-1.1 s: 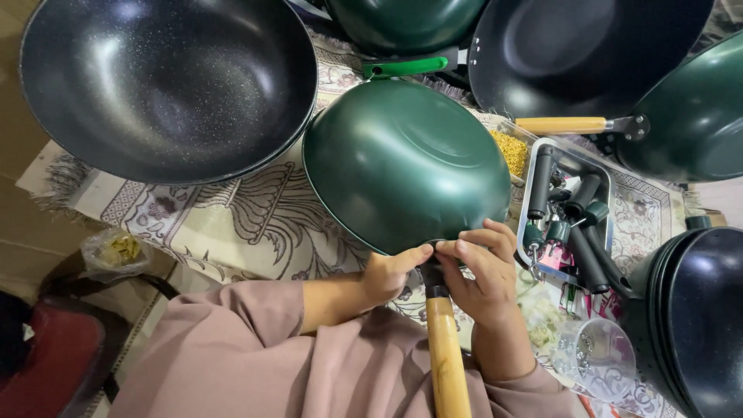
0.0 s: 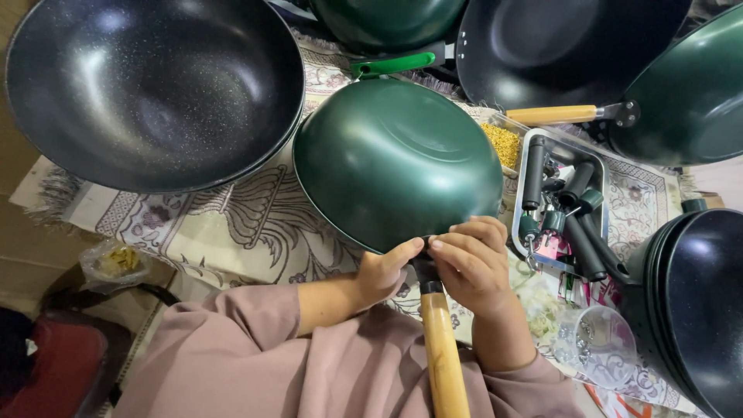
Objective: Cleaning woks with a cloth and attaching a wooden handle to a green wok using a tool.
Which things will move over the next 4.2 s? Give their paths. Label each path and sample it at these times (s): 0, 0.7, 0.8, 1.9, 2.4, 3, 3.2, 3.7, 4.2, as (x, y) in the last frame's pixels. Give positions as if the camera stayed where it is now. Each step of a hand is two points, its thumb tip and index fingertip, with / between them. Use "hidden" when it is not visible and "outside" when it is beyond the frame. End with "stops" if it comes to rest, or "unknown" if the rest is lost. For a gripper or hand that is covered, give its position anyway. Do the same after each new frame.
left hand: (413, 252)/(411, 222) (419, 248)/(416, 222) (420, 245)/(416, 217) (410, 252)/(410, 232) (410, 249)/(409, 228) (425, 254)/(426, 236) (410, 253)/(406, 249) (414, 250)/(413, 215) (410, 250)/(409, 215)
right hand: (433, 246)/(430, 245) (433, 242)/(427, 239) (431, 243)/(429, 238) (432, 247)/(418, 243) (436, 246)/(422, 242) (557, 279)/(561, 278) (595, 293)/(599, 293) (612, 331)/(607, 319) (587, 333)/(583, 325)

